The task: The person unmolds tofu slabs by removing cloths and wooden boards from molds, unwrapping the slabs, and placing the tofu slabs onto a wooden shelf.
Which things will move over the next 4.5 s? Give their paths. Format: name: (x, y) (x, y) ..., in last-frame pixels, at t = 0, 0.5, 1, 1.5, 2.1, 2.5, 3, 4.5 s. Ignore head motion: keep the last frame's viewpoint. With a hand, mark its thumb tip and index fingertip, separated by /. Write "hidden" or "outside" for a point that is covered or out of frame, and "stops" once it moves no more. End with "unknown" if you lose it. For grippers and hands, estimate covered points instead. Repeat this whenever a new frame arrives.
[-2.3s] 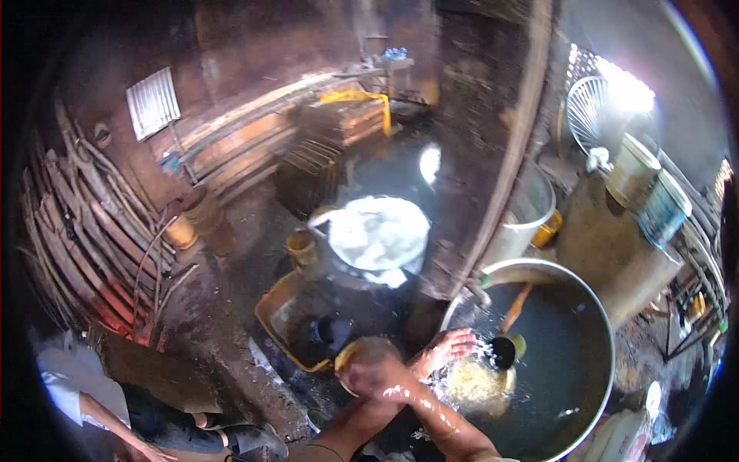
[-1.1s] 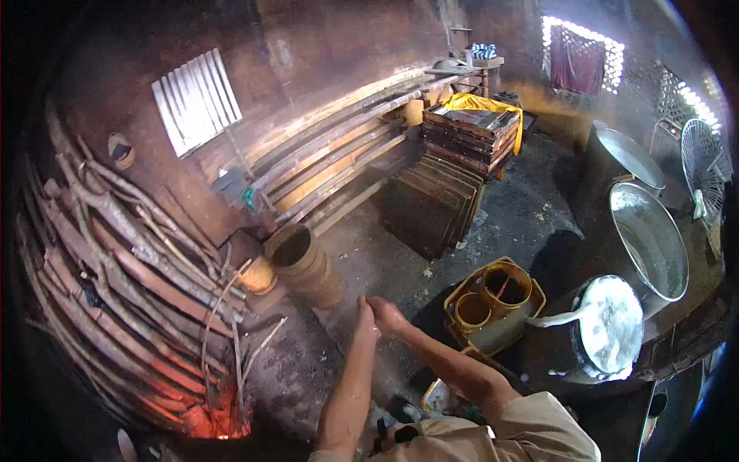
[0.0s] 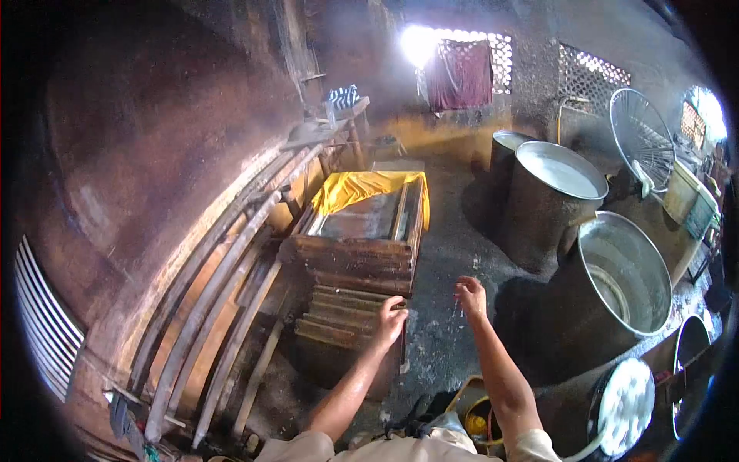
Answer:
yellow cloth: (364, 186) (364, 186) (364, 186) (356, 186) (364, 189) (362, 192) (360, 191) (376, 158)
left hand: (406, 309)/(399, 294) (410, 204)/(411, 197) (408, 175)/(408, 169) (399, 162)/(397, 164) (409, 177)/(400, 173) (405, 194)/(400, 194) (407, 191)/(402, 188) (376, 108)/(374, 108)
right hand: (460, 284)/(458, 278) (448, 205)/(446, 203) (426, 166)/(425, 167) (403, 159)/(402, 160) (408, 174)/(403, 172) (409, 186)/(402, 183) (409, 187)/(405, 185) (400, 133)/(398, 133)

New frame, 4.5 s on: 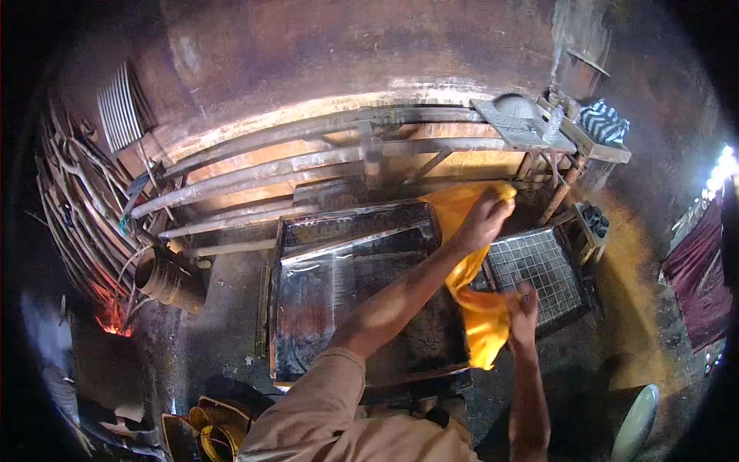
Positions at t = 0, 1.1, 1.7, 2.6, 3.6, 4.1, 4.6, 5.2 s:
yellow cloth: (471, 260) (631, 200) (536, 282) (536, 282) hidden hidden hidden hidden
worn metal-faced pressing board: (356, 298) (356, 298) (363, 315) (398, 279) (543, 282) (533, 286) (532, 269) (532, 269)
dark plaid cloth: hidden hidden hidden hidden (381, 285) (381, 285) (381, 285) (353, 285)
left hand: (510, 204)/(511, 201) (339, 327)/(332, 319) (276, 371)/(276, 372) (310, 382)/(304, 371) (502, 285)/(499, 286) (496, 301)/(491, 300) (481, 257)/(472, 251) (309, 345)/(292, 338)
right hand: (511, 297)/(518, 288) (672, 133)/(668, 126) (460, 354)/(466, 343) (524, 339)/(519, 330) (591, 318)/(590, 317) (568, 330)/(568, 334) (498, 238)/(496, 230) (303, 289)/(319, 269)

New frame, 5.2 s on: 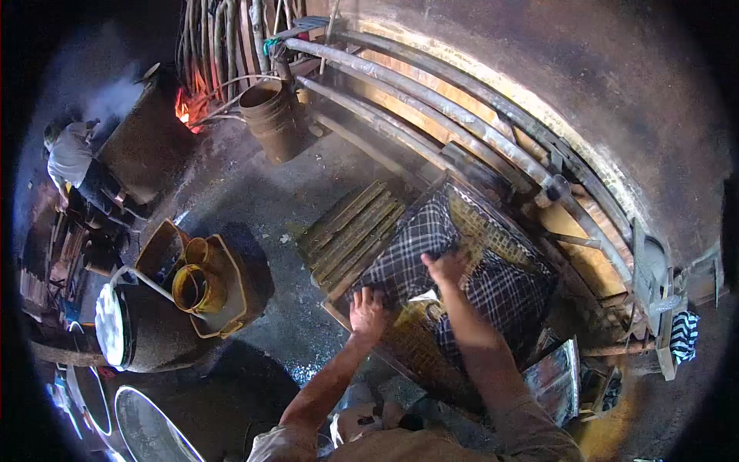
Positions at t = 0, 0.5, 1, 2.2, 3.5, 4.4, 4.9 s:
woven bamboo mat: (445, 289) (445, 289) (445, 289) (596, 339) (544, 393) stops
dark plaid cloth: (462, 289) (355, 239) (492, 312) (602, 459) (507, 342) (489, 293) (540, 251)
left hand: (389, 312)/(380, 293) (309, 268)/(309, 262) (386, 302)/(376, 277) unknown
right hand: (426, 257)/(452, 252) (390, 181)/(391, 175) (471, 332)/(478, 312) (536, 425)/(533, 415) (519, 396)/(527, 385) (611, 324)/(615, 320) (649, 254)/(643, 243)

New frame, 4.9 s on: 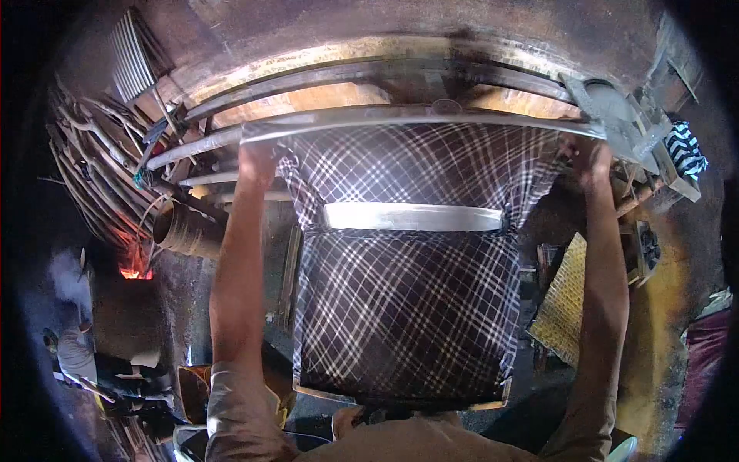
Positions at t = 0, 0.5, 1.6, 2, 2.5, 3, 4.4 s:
dark plaid cloth: (410, 266) (410, 285) (382, 415) outside (397, 401) stops
left hand: (244, 129)/(263, 121) (313, 213)/(314, 194) (284, 394)/(290, 387) outside (295, 370)/(294, 362) (295, 280)/(298, 286) (278, 389)/(281, 381)
right hand: (596, 126)/(580, 117) (513, 211)/(513, 195) (510, 417)/(506, 403) outside (518, 376)/(515, 369) (520, 286)/(520, 277) (241, 305)/(241, 303)

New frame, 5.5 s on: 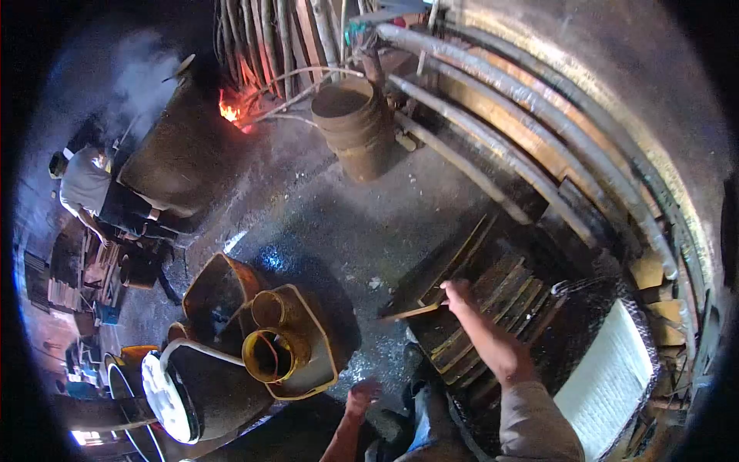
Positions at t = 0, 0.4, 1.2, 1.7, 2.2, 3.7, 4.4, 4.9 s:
dark plaid cloth: (600, 289) (600, 289) (600, 289) (600, 289) (600, 289) (573, 341) (559, 361) (580, 383)
brown wooden board with battens: (450, 283) (478, 400) outside (608, 426) (613, 430) (599, 420) (607, 426) (614, 431)
left hand: (369, 383)/(375, 379) (346, 414)/(367, 412) (531, 450)/(520, 445) (558, 409)/(546, 397) (587, 413)/(601, 393) (487, 449)/(489, 450) (563, 406)/(555, 397) (569, 423)/(548, 424)
right hand: (443, 287)/(448, 283) (591, 410)/(590, 396) outside outside (617, 443)/(635, 434) (648, 248)/(651, 252) (619, 422)/(628, 417) outside/(600, 461)

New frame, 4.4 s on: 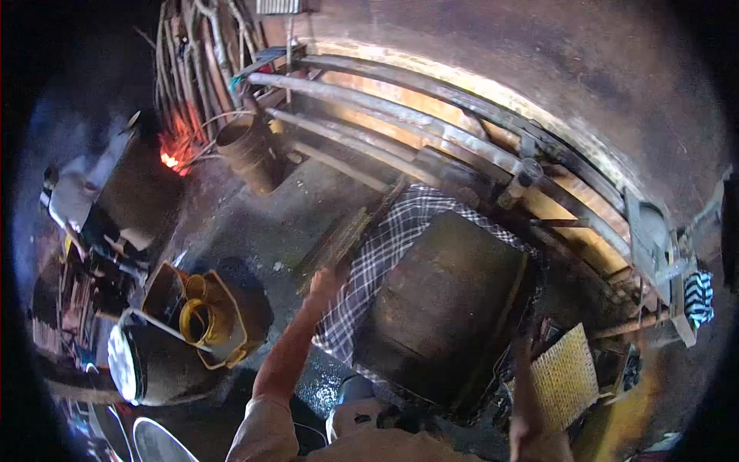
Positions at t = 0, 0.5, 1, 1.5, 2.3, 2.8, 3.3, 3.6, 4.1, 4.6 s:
dark plaid cloth: (375, 260) (413, 278) (444, 296) (419, 331) (414, 354) (330, 344) (354, 377) (383, 379) (326, 411) (433, 225)
brown wooden board with battens: (445, 310) (473, 321) (486, 362) (490, 369) hidden hidden hidden hidden hidden hidden
black plank base board: hidden hidden hidden hidden hidden (443, 282) (426, 290) stops
left hand: (345, 271)/(337, 265) (375, 300)/(352, 301) (450, 332)/(438, 309) (516, 425)/(525, 394) (350, 345)/(367, 338) (320, 368)/(328, 366) (283, 308)/(285, 300) (343, 385)/(347, 344) (282, 392)/(293, 390) (305, 271)/(306, 262)
right hand: (516, 330)/(533, 324) (517, 391)/(519, 384) (516, 432)/(512, 427) (533, 413)/(526, 408) (274, 357)/(299, 342) (282, 352)/(288, 327) (338, 409)/(331, 395) (457, 418)/(471, 403) (455, 454)/(457, 453) (501, 396)/(495, 392)

